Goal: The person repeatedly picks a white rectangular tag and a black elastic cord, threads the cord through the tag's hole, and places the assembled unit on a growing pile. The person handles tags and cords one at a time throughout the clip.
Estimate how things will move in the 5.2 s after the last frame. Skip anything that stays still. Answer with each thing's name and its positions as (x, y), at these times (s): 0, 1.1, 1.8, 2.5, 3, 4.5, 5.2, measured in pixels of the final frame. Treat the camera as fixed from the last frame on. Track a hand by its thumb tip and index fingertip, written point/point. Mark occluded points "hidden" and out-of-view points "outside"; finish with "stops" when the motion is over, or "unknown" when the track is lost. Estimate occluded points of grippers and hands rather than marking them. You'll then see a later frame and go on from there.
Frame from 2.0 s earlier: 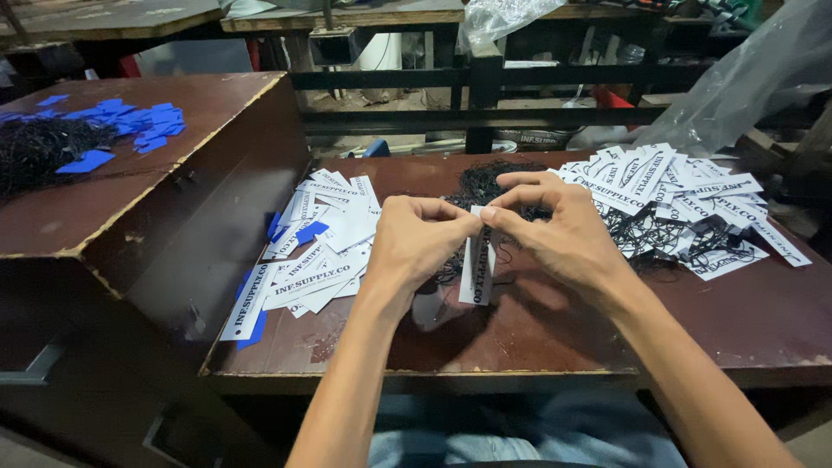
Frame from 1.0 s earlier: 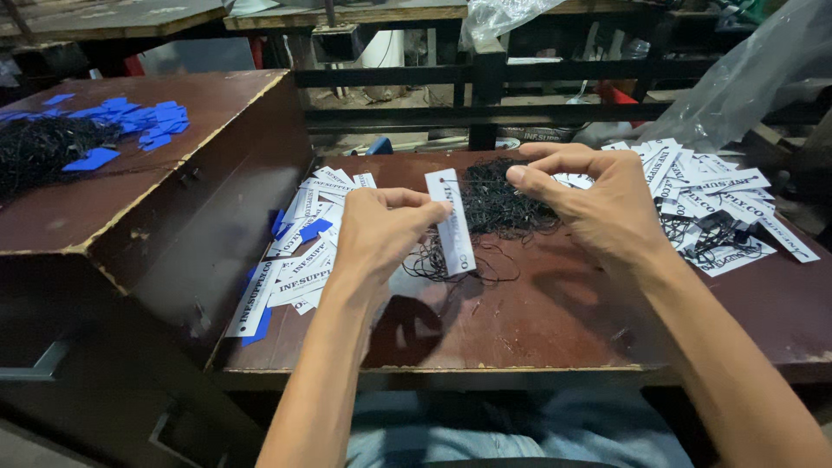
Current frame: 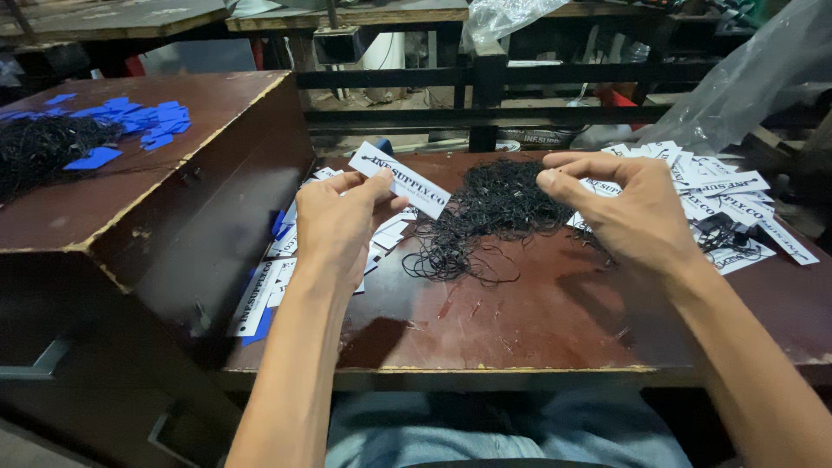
white printed tag: (400, 179) (443, 205) (472, 199) (657, 157) (654, 170) stops
black elastic cord: (455, 165) (436, 202) (443, 205) hidden hidden hidden hidden
black elastic cord: hidden hidden hidden hidden hidden (477, 183) (464, 212)
left hand: (388, 172)/(391, 182) (448, 203)/(437, 206) (406, 202)/(392, 196) (378, 232)/(380, 235) (373, 228)/(374, 229) (385, 237)/(380, 237) (476, 228)/(482, 186)
right hand: (544, 177)/(543, 188) (463, 244)/(468, 225) (517, 231)/(518, 213) (660, 172)/(684, 165) (644, 183)/(672, 170) (491, 151)/(479, 148) (462, 205)/(455, 192)

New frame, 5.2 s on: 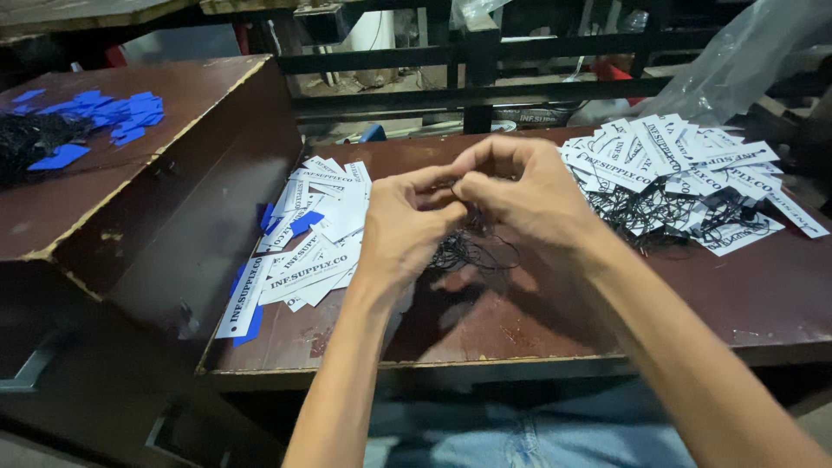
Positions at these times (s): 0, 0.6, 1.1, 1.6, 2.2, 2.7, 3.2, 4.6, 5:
black elastic cord: (459, 198) (442, 202) (451, 203) (441, 237) (466, 247) (461, 236) (472, 238) (477, 222) (474, 222)
left hand: (472, 214)/(478, 169) (378, 201)/(389, 184) (339, 239)/(348, 227) (447, 255)/(458, 238) (478, 262)/(455, 241) (453, 251)/(427, 204) (368, 224)/(353, 164) (429, 246)/(446, 199) (450, 235)/(444, 202)
right hand: (457, 190)/(449, 177) (508, 215)/(494, 202) (555, 181)/(545, 173) (429, 217)/(430, 219) (468, 253)/(460, 255) (458, 222)/(472, 246) (480, 228)/(482, 228) (492, 220)/(476, 206) (472, 223)/(473, 206)

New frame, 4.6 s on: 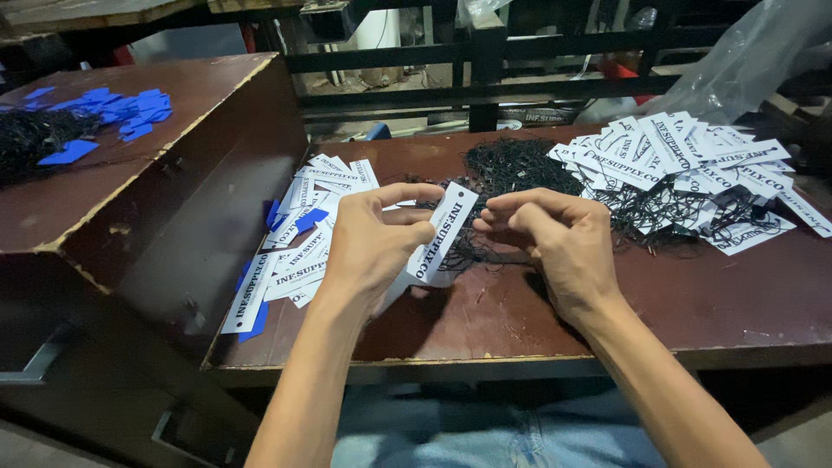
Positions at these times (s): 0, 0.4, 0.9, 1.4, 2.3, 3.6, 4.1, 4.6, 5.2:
white printed tag: (442, 233) (444, 237) (453, 237) (465, 232) (457, 226) (350, 224) (357, 216) (388, 214) (386, 201)
black elastic cord: (484, 218) (481, 219) (483, 219) (487, 225) (492, 215) (434, 202) (447, 203) (449, 203) (447, 223)
left hand: (436, 242)/(453, 196) (456, 231)/(450, 198) (489, 225)/(462, 201) (493, 231)/(473, 212) (479, 242)/(466, 209) (362, 222)/(329, 211) (376, 205)/(356, 204) (393, 199)/(380, 198) (403, 193)/(352, 185)
right hand: (499, 216)/(483, 202) (479, 220)/(480, 203) (484, 213)/(485, 206) (481, 218)/(477, 215) (500, 209)/(495, 205) (513, 196)/(510, 194) (524, 193)/(524, 190) (517, 196)/(514, 193) (502, 247)/(492, 239)

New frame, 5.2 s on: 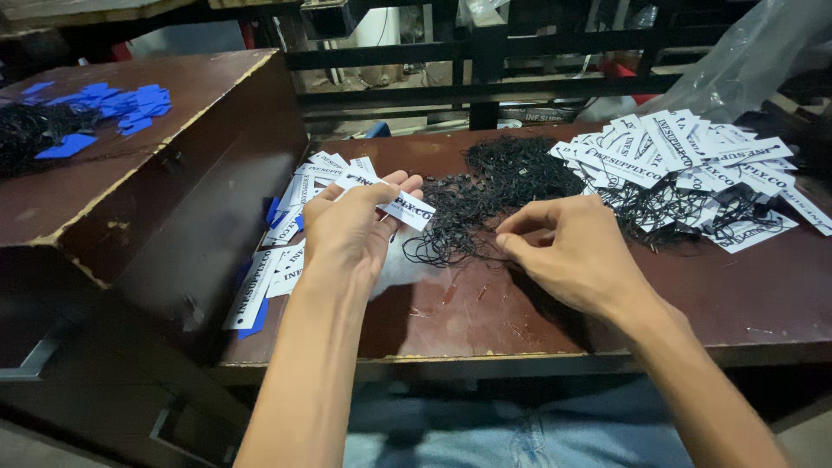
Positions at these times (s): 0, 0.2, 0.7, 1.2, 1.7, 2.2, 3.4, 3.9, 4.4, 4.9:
white printed tag: (387, 199) (396, 201) (414, 200) (583, 149) (634, 152) stops
black elastic cord: hidden hidden hidden hidden hidden hidden hidden (432, 239) (437, 235) (449, 210)
left hand: (404, 190)/(353, 183) (408, 188)/(350, 180) (427, 193)/(369, 175) (397, 215)/(382, 194) (403, 221)/(391, 214) (398, 240)/(388, 217) (424, 243)/(423, 234) (432, 248)/(430, 221) (426, 238)/(438, 233) (399, 228)/(406, 223)
right hand: (504, 245)/(494, 237) (488, 225)/(479, 213) (449, 236)/(450, 217) (604, 174)/(596, 158) (610, 182)/(634, 154) (540, 206)/(540, 185) (455, 235)/(453, 234) (442, 228)/(435, 229) (447, 228)/(448, 202) (495, 205)/(490, 199)

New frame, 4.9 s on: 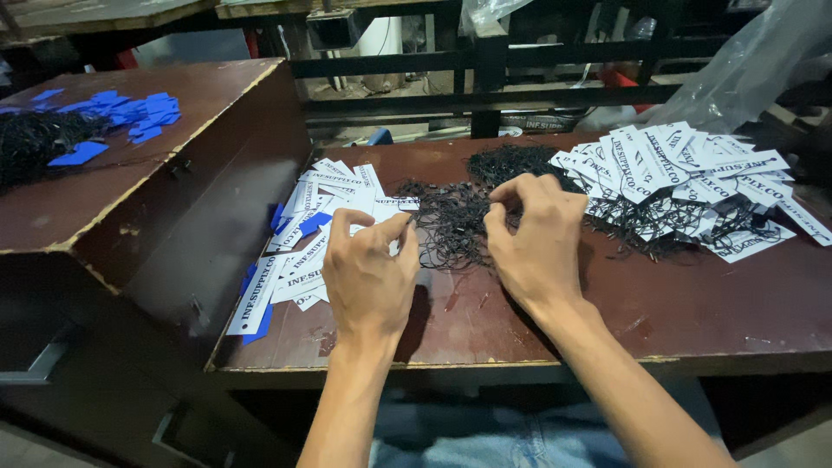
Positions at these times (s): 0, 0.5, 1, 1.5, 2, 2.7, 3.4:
black elastic cord: (454, 214) (463, 211) (464, 218) (519, 193) (517, 193) (491, 201) (487, 201)
left hand: (404, 232)/(411, 228) (389, 244)/(391, 237) (391, 250)/(385, 241) (368, 223)/(351, 203) (353, 200)/(341, 193) (402, 192)/(402, 182) (451, 201)/(438, 186)
right hand: (499, 211)/(493, 204) (536, 201)/(530, 187) (541, 183)/(554, 176) (528, 183)/(542, 176) (525, 190)/(543, 175) (492, 205)/(494, 191) (491, 202)/(492, 187)

